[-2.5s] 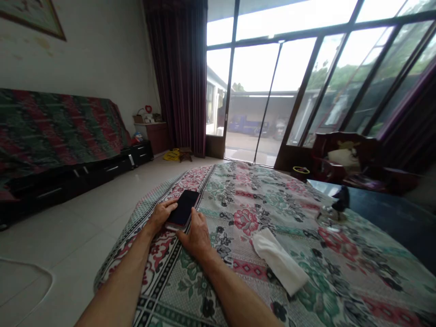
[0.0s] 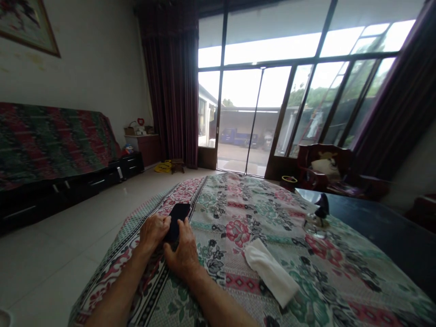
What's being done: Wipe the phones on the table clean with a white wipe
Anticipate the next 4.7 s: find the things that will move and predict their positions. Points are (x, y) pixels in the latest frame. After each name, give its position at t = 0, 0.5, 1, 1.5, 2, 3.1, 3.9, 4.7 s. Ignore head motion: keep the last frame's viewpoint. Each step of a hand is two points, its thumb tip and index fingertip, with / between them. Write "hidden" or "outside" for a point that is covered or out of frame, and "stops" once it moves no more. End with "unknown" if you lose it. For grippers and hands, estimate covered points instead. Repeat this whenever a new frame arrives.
white wipe: (270, 271) (270, 271) (268, 270) (270, 272) (257, 240) (251, 238) (250, 229) (252, 242)
left hand: (169, 215)/(167, 224) (165, 212)/(164, 217) (231, 241)/(232, 244) (265, 265)/(260, 247) (243, 235)/(241, 224) (239, 232)/(244, 227) (238, 227)/(241, 227) (248, 236)/(249, 239)
right hand: (168, 247)/(179, 221) (173, 245)/(182, 220) (274, 249)/(273, 253) (274, 263)/(271, 266) (266, 232)/(263, 234) (260, 231)/(253, 234) unknown

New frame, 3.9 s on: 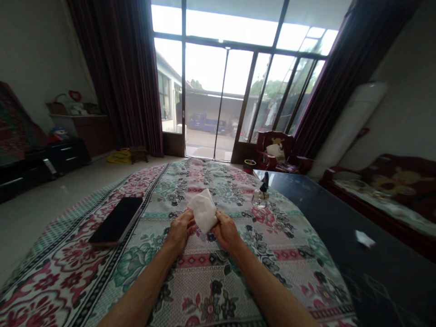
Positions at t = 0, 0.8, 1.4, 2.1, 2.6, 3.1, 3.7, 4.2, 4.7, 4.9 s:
white wipe: (203, 211) (203, 222) (197, 209) (203, 223) (201, 228) (201, 228) (207, 227) (202, 226) (200, 231) (200, 230)
left hand: (193, 211)/(196, 210) (202, 217)/(202, 220) (200, 216)/(199, 219) (196, 212)/(203, 213) (194, 210)/(195, 211) (197, 216)/(197, 215) (201, 212)/(205, 209) (196, 211)/(201, 207) (191, 214)/(196, 210) (192, 213)/(197, 209)

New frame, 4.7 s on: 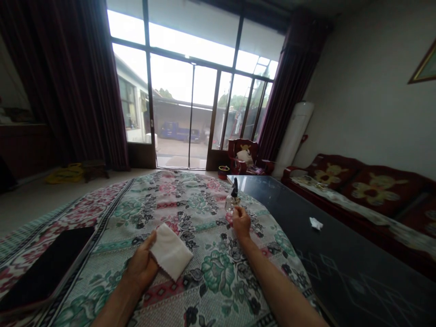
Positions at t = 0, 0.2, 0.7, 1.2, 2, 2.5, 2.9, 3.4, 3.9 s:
white wipe: (171, 252) (171, 251) (172, 251) (173, 251) (154, 236) (158, 235) (159, 235) (155, 234) (154, 234)
clear spray bottle with black trigger: (232, 202) (232, 202) (231, 199) (208, 225) (196, 244) (190, 280) (191, 282) (195, 277) (197, 283)
left hand: (160, 234)/(167, 228) (161, 233)/(167, 227) (163, 232)/(166, 229) (163, 232)/(166, 228) (134, 223)/(148, 216) (141, 222)/(153, 215) (143, 221)/(155, 214) (132, 224)/(145, 215) (132, 224)/(145, 215)
right hand: (234, 208)/(232, 207) (236, 200)/(240, 195) (229, 191)/(231, 189) (205, 214)/(208, 209) (196, 229)/(190, 218) (181, 262)/(176, 258) (183, 262)/(175, 259) (186, 256)/(180, 253) (185, 261)/(180, 261)

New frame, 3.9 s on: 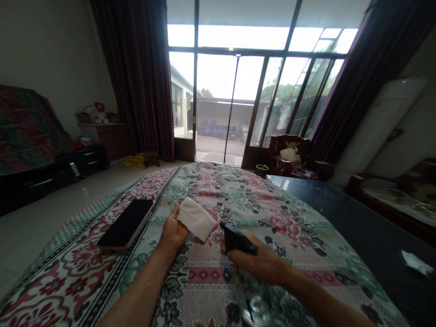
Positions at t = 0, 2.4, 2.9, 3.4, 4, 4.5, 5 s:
white wipe: (197, 219) (194, 221) (193, 222) (197, 225) (204, 230) (212, 234) (245, 223)
clear spray bottle with black trigger: (251, 283) (286, 209) (279, 201) stops
right hand: (231, 254)/(225, 252) (278, 208)/(284, 205) (272, 211)/(279, 199) (278, 219)/(286, 215) (217, 229)/(212, 240) (218, 232)/(213, 236) (249, 216)/(246, 213)

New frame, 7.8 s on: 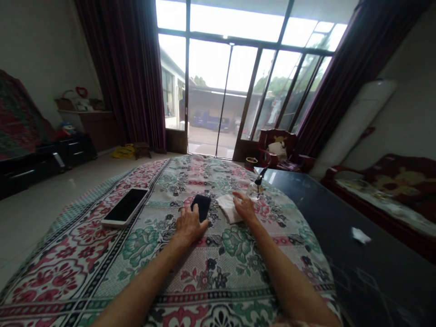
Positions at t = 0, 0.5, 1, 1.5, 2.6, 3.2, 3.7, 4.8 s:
white wipe: (230, 208) (229, 209) (225, 206) (225, 205) (200, 203) (200, 211) (202, 195) (203, 194)
left hand: (205, 219)/(196, 205) (202, 214)/(196, 204) (203, 216)/(196, 205) (204, 224)/(195, 207) (195, 225)/(185, 209) (195, 224)/(191, 214) (196, 221)/(191, 207) (197, 220)/(192, 210)
right hand: (235, 198)/(230, 193) (236, 201)/(233, 196) (221, 211)/(223, 203) (227, 204)/(226, 204) (206, 206)/(202, 203) (197, 218)/(189, 213) (201, 198)/(193, 196) (202, 195)/(194, 193)

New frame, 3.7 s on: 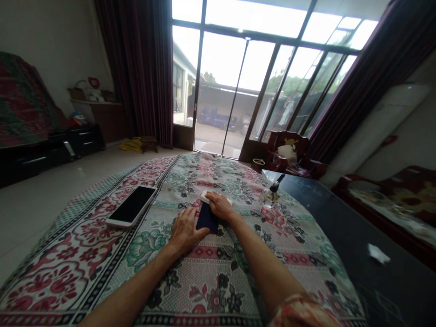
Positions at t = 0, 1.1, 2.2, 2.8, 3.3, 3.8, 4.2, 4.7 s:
white wipe: (211, 198) (211, 197) (212, 208) (210, 208) (213, 220) (217, 196) (214, 215) (211, 207)
right hand: (211, 201)/(203, 199) (212, 199)/(204, 196) (214, 212)/(205, 209) (211, 212)/(202, 209) (214, 225)/(203, 220) (219, 198)/(211, 195) (215, 221)/(205, 216) (210, 211)/(201, 206)

